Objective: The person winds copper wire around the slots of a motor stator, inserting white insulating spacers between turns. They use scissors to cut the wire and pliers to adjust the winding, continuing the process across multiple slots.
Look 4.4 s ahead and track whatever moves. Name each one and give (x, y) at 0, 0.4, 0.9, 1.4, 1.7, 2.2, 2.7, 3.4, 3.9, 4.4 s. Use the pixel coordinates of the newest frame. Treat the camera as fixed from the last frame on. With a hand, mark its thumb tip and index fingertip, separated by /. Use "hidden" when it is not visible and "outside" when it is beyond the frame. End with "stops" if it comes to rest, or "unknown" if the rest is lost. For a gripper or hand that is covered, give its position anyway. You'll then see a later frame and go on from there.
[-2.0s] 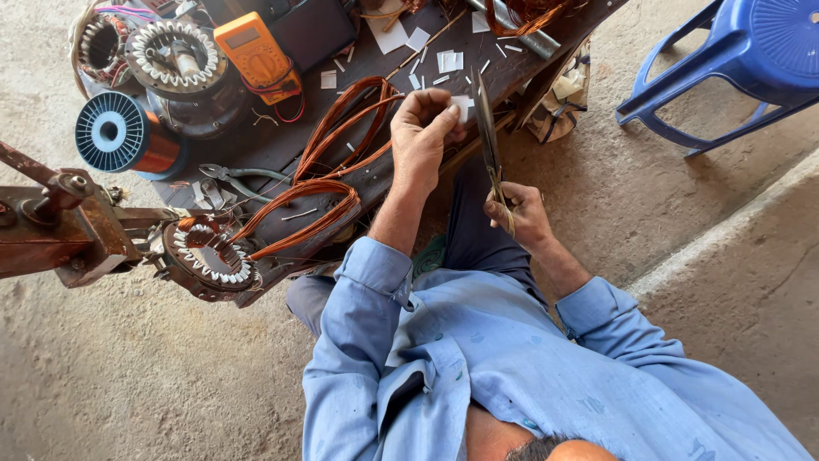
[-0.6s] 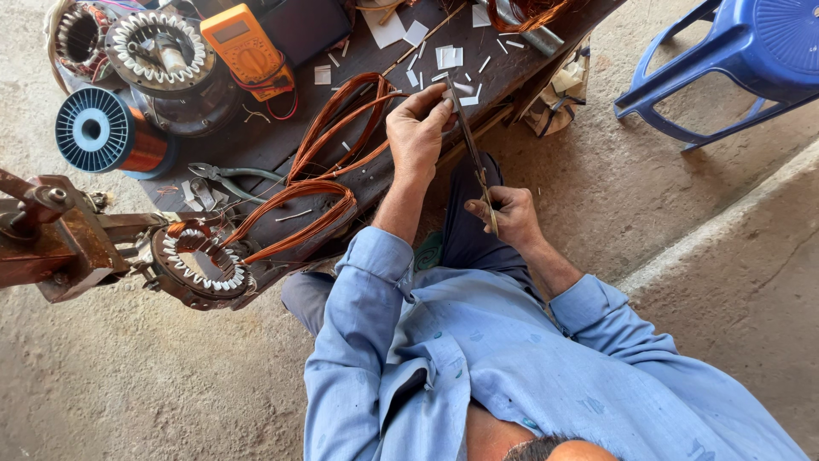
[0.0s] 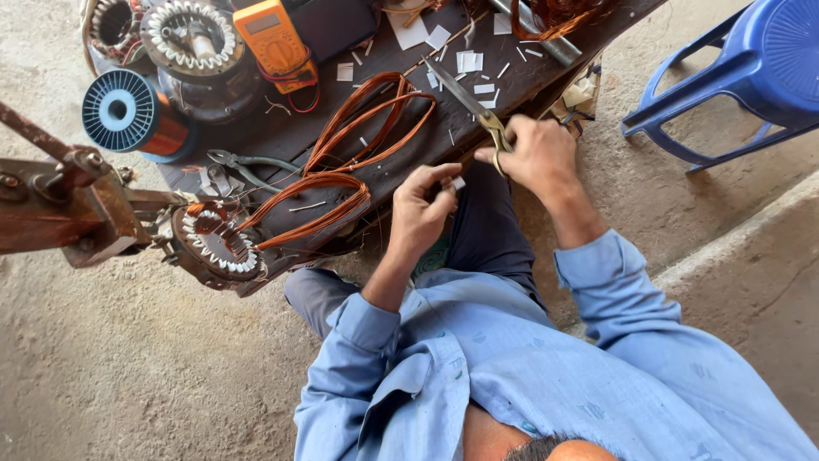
large brass-handled scissors: (484, 117) (451, 92) (444, 89) stops
small white insulating paper piece: (458, 183) (431, 213) (386, 254) (367, 275) (358, 271) (351, 274) (340, 274) (321, 276) (244, 226) (237, 226)
left hand: (448, 189)/(457, 166) (423, 218)/(413, 191) (386, 264)/(384, 245) (369, 279)/(373, 266) (363, 274)/(365, 262) (357, 277)/(361, 262) (339, 279)/(334, 266) (321, 285)/(312, 273) (219, 284)/(219, 276) (224, 252)/(221, 240)
right hand: (477, 159)/(512, 145) (452, 151)/(461, 130) (392, 254)/(386, 248) (375, 277)/(366, 270) (360, 284)/(349, 270) (348, 279)/(338, 272) (346, 277)/(337, 267) (328, 278)/(318, 270) (253, 225)/(248, 218) (248, 228)/(243, 222)

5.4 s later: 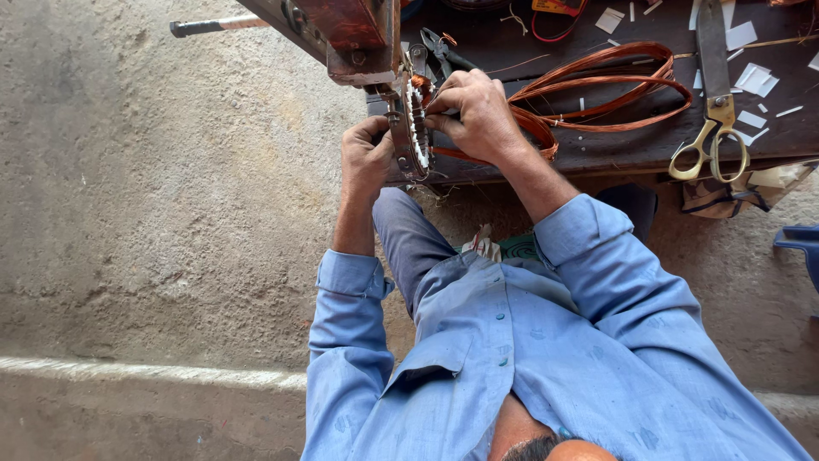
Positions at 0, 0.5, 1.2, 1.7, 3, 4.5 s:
small white insulating paper piece: (751, 119) (751, 119) (751, 119) (771, 154) (517, 241) (515, 242)
left hand: (399, 126)/(405, 122) (398, 125)/(405, 120) (372, 192)/(378, 201) (461, 234)/(461, 236) (494, 231)/(506, 231) (506, 251)/(508, 236)
right hand: (427, 124)/(432, 115) (432, 124)/(435, 110) (773, 145)/(772, 118) (763, 150)/(770, 141) (520, 249)/(525, 240) (520, 251)/(520, 238)

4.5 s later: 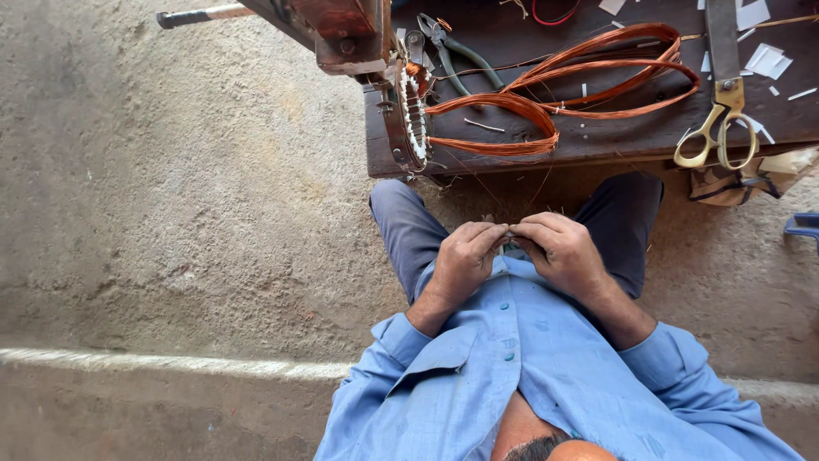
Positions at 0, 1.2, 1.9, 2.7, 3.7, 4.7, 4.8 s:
small white insulating paper piece: (509, 232) (427, 141) (427, 141) (424, 140) hidden hidden hidden
copper wire coil: (494, 124) (494, 124) (494, 124) (494, 124) (494, 124) (512, 111) (510, 112)
left hand: (502, 241)/(504, 226) (439, 189)/(400, 141) (431, 181)/(398, 143) (428, 174)/(406, 140) (420, 172)/(390, 139) (514, 141)/(496, 87) (511, 138)/(494, 92)
right hand: (516, 241)/(515, 228) (431, 144)/(434, 131) (433, 141)/(433, 129) (438, 144)/(432, 133) (434, 146)/(426, 138) (517, 112)/(509, 95) (515, 111)/(506, 96)

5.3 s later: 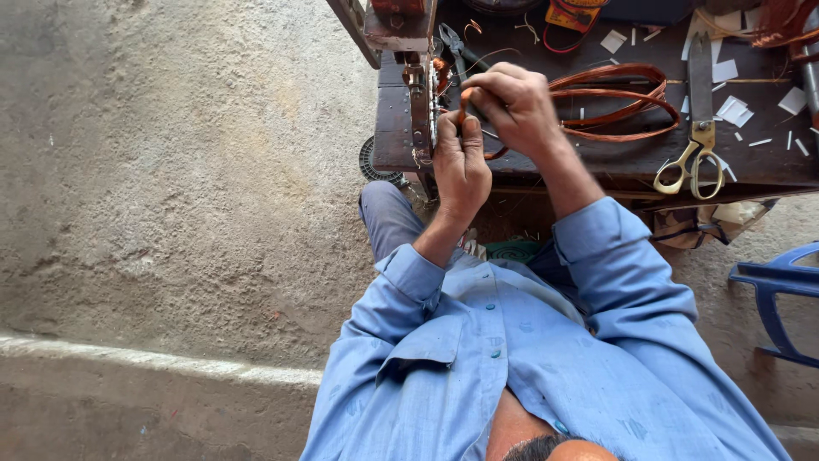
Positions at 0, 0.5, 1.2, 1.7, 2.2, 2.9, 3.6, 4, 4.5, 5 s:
copper wire coil: (466, 109) (452, 106) (449, 141) (449, 130) (445, 134) (447, 106) (445, 109) stops
left hand: (471, 121)/(473, 121) (491, 152)/(449, 125) (421, 89)/(426, 105) (420, 106)/(426, 112) (418, 111)/(427, 113) (415, 115)/(418, 110) (430, 137)/(426, 115) (407, 139)/(408, 116) (404, 132)/(402, 125) (412, 138)/(407, 129)
right hand: (472, 90)/(466, 85) (444, 87)/(443, 104) (433, 90)/(440, 97) (464, 105)/(471, 94) (458, 123)/(464, 95) (437, 140)/(444, 132) (434, 147)/(439, 134) stops

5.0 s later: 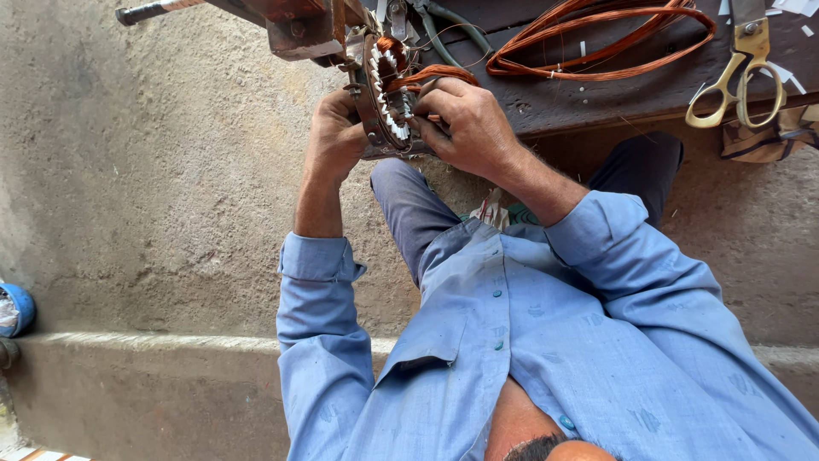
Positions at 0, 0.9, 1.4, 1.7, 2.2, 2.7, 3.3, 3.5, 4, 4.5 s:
copper wire coil: (430, 78) (432, 75) (436, 84) (433, 91) (433, 81) (427, 80) (404, 90) stops
left hand: (393, 118)/(387, 109) (375, 111)/(376, 101) (379, 110)/(385, 111) (379, 108)/(386, 107) (379, 112)/(384, 108) (379, 119)/(375, 93) (359, 114)/(364, 92) stops
right hand: (415, 122)/(419, 109) (424, 144)/(411, 118) (414, 164)/(410, 118) (436, 173)/(429, 96) (429, 137)/(420, 123) (419, 130)/(416, 121) (407, 88)/(400, 66) (398, 106)/(389, 80) (396, 89)/(391, 75) (412, 86)/(406, 69)

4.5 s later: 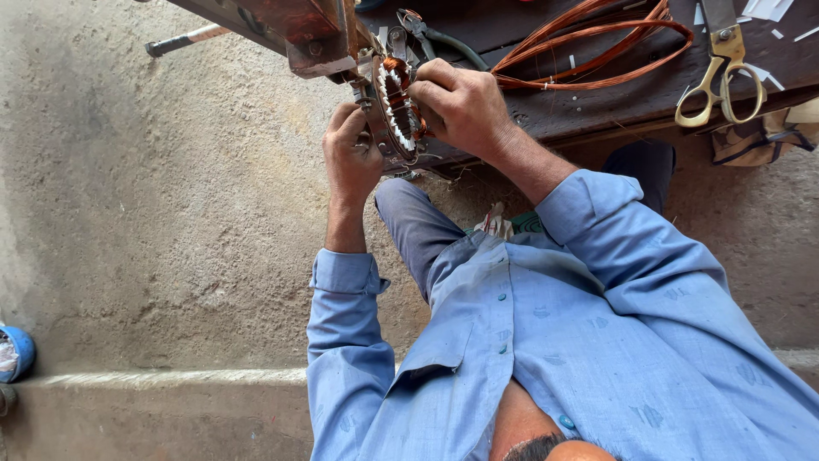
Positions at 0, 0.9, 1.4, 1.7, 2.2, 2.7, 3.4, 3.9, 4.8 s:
copper wire coil: (408, 105) (413, 112) (414, 113) (415, 114) (413, 111) (413, 110) (451, 124) (417, 92) (420, 97)
left hand: (371, 132)/(377, 111) (383, 131)/(380, 116) (378, 133)/(377, 116) (375, 122)/(375, 112) (376, 127)/(383, 125) (387, 135)/(389, 120) (393, 116)/(391, 90) (408, 109)/(403, 101) (412, 134)/(407, 116)
right hand: (417, 104)/(412, 88) (415, 108)/(408, 86) (417, 101)/(409, 85) (415, 99)/(415, 88) (426, 100)/(430, 92) (412, 131)/(416, 113) (439, 126)/(424, 92) (461, 98)/(446, 75) (460, 90)/(451, 64)

